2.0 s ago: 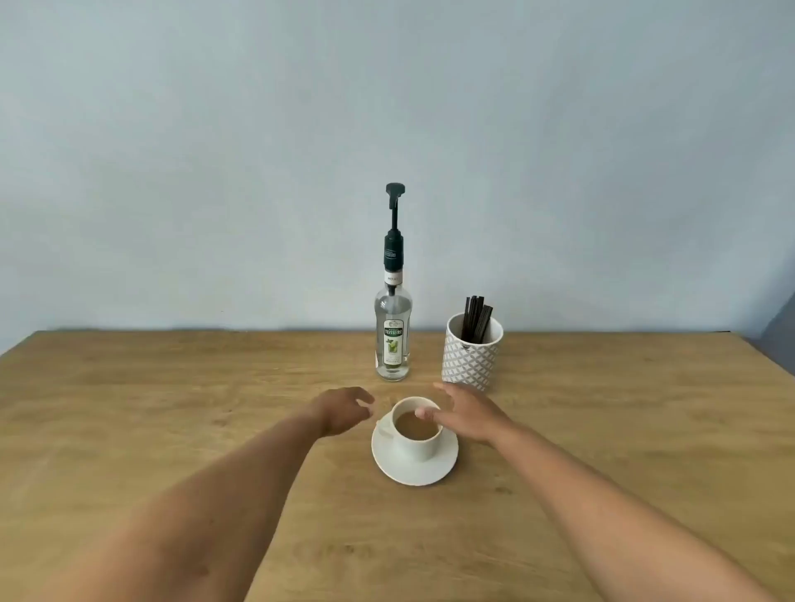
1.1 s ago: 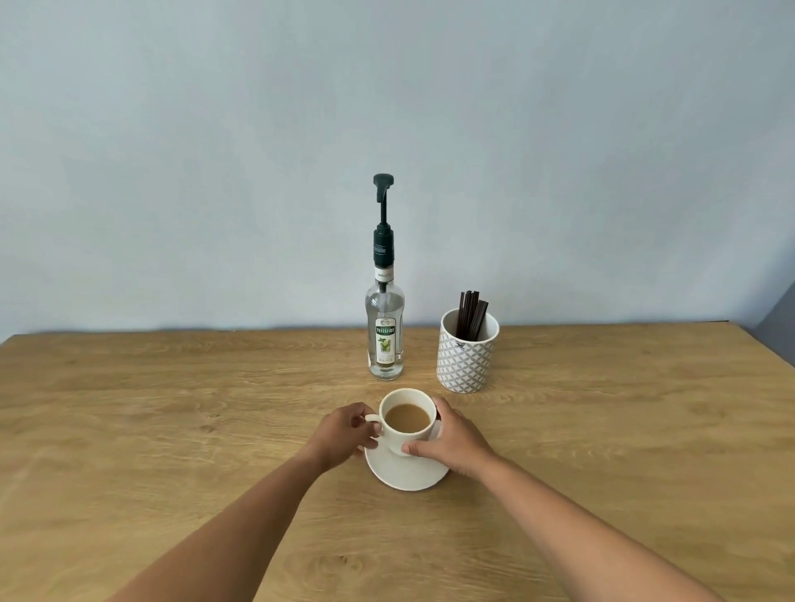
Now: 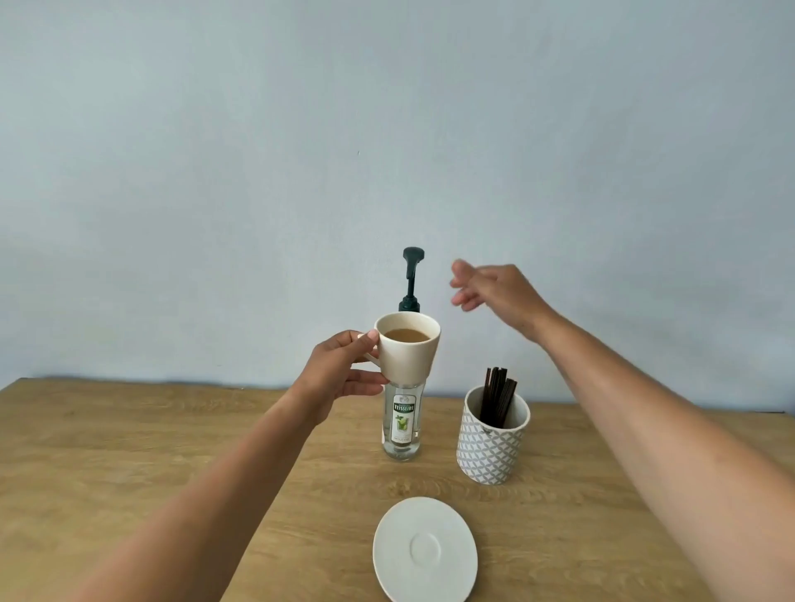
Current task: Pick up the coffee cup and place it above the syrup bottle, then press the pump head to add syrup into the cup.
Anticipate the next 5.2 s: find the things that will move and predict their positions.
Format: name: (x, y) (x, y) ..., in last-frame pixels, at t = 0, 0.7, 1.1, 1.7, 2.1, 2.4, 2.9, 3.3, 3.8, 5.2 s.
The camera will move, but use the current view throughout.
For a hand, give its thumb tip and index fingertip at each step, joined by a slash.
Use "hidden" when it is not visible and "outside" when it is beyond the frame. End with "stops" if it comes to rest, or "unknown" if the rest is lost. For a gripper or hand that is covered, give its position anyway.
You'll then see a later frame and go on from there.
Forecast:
white coffee cup: (406, 348) (405, 315) stops
dark green syrup pump head: (412, 257) (412, 267) (411, 275) (411, 268) (410, 271) (410, 268) (410, 272) (412, 269) (411, 269) (412, 276)
left hand: (377, 333)/(379, 350) (374, 299)/(374, 318) (370, 296)/(372, 314) (372, 299)/(373, 318) (372, 295)/(374, 314) stops
right hand: (453, 264)/(453, 292) (360, 231)/(378, 262) (367, 241)/(376, 266) (366, 234)/(376, 263) (366, 236)/(376, 265) (364, 231)/(376, 261) (365, 237)/(375, 266) (365, 232)/(377, 263) (365, 230)/(375, 261) (360, 243)/(378, 273)

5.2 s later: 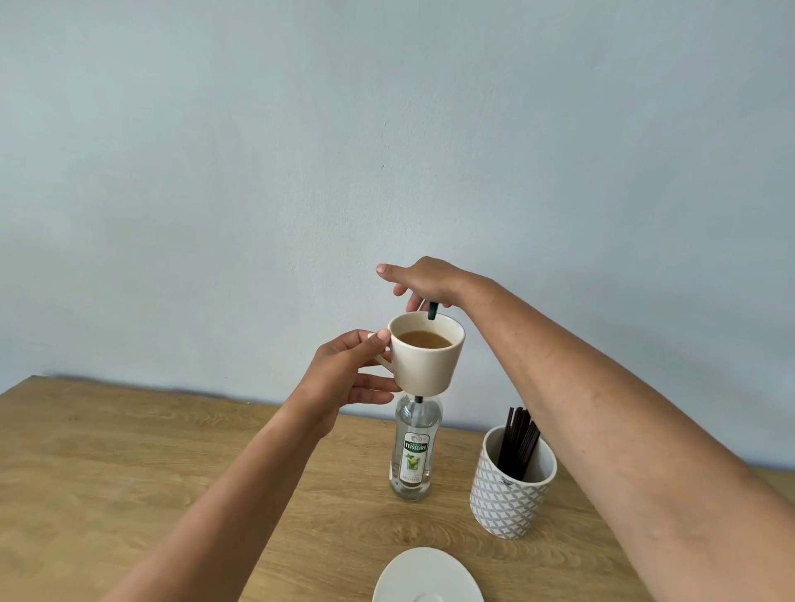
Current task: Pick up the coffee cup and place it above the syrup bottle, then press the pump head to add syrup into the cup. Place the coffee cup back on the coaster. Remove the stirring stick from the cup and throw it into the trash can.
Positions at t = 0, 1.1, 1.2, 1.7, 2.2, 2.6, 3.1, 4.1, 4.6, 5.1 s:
white coffee cup: (425, 354) (438, 441) (440, 462) (435, 557) (432, 598) stops
dark green syrup pump head: (434, 307) (435, 287) stops
dark brown stirring stick: hidden hidden hidden hidden hidden hidden hidden (527, 453) (546, 455) (529, 467)
left hand: (390, 332)/(393, 348) (403, 425)/(401, 441) (406, 450)/(402, 463) (400, 545)/(398, 560) (397, 584)/(394, 598) (391, 586)/(392, 601) (391, 591)/(388, 586) stops
right hand: (378, 267)/(396, 298) (473, 396)/(450, 424) (472, 423)/(452, 447) (470, 522)/(447, 535) (465, 565)/(446, 570) (460, 569)/(450, 560) (531, 445)/(529, 436) (534, 438)/(534, 441) (556, 441)/(552, 438) (573, 428)/(574, 426)

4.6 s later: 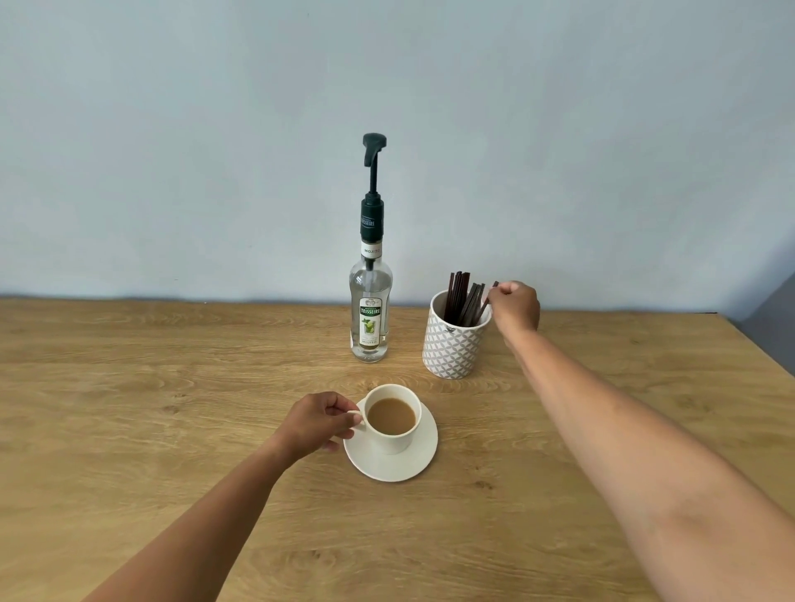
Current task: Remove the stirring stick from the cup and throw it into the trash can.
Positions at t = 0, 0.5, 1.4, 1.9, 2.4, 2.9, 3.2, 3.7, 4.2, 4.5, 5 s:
dark brown stirring stick: (483, 305) (464, 300) (395, 400) (395, 405) (399, 402) (398, 402) (403, 407) (404, 405) (408, 404) (394, 403) (400, 407)
right hand: (491, 292)/(489, 292) (500, 263)/(500, 260) (394, 398)/(387, 398) (395, 399)/(387, 400) (399, 400)/(389, 400) (396, 400)/(386, 400) (401, 400)/(391, 403) (401, 398)/(392, 400) (406, 395)/(397, 396) (391, 400)/(382, 402) (397, 400)/(388, 403)

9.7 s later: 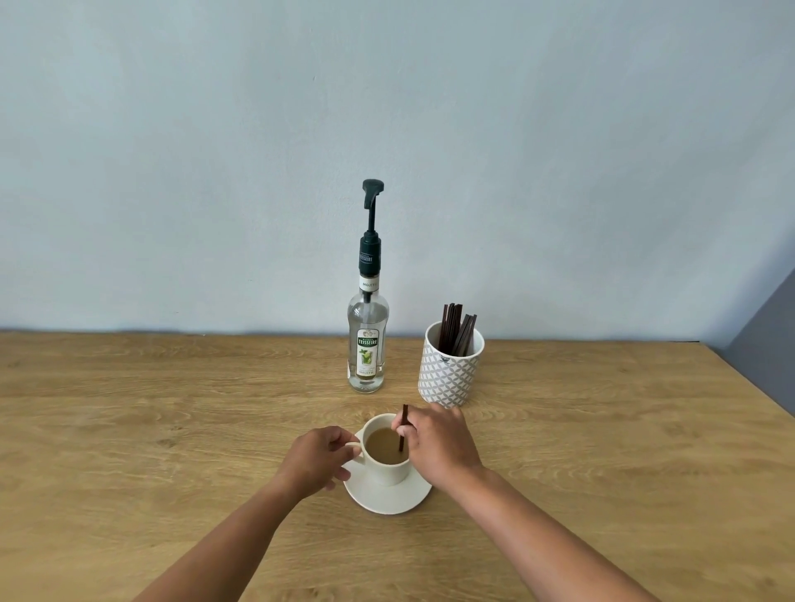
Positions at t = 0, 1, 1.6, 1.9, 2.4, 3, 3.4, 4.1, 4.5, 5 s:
left hand: (353, 448)/(355, 449) (353, 449)/(355, 449) (354, 447)/(356, 448) (355, 448)/(356, 449) (354, 448)/(355, 449) (355, 448)/(355, 450) (354, 449)/(355, 450) (355, 449)/(355, 450) (357, 444)/(357, 439) (326, 469)/(315, 440)
right hand: (400, 420)/(392, 422) (387, 433)/(379, 434) (392, 429)/(385, 431) (393, 420)/(385, 420) (392, 426)/(381, 425) (390, 425)/(381, 425) (390, 429)/(380, 431) (395, 429)/(385, 430) (389, 429)/(379, 430) (394, 433)/(384, 433)

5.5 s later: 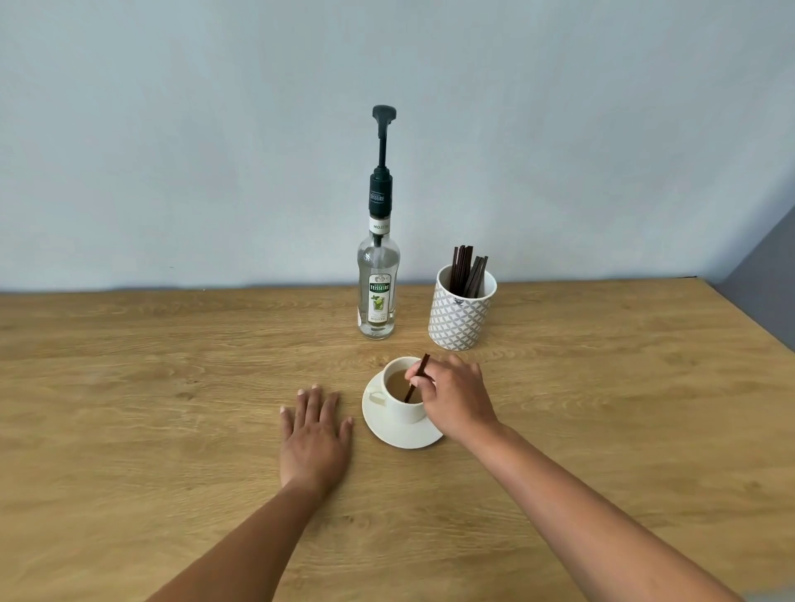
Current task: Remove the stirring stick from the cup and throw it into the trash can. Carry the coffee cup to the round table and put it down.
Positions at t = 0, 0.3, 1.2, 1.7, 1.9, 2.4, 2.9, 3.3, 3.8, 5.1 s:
dark brown stirring stick: (416, 379) (426, 375) (442, 377) (453, 374) (459, 383) (534, 396) outside outside hidden hidden
left hand: (347, 413)/(333, 387) (346, 414)/(333, 387) (346, 417)/(334, 390) (348, 427)/(337, 398) (352, 437)/(340, 407) (381, 466)/(369, 432) (605, 527)/(587, 481) (625, 522)/(596, 478) (626, 521)/(593, 477) (375, 418)/(363, 414)
right hand: (417, 373)/(408, 375) (427, 373)/(417, 372) (443, 373)/(433, 370) (456, 374)/(445, 368) (462, 382)/(451, 375) (544, 396)/(536, 389) outside outside outside (452, 416)/(447, 401)

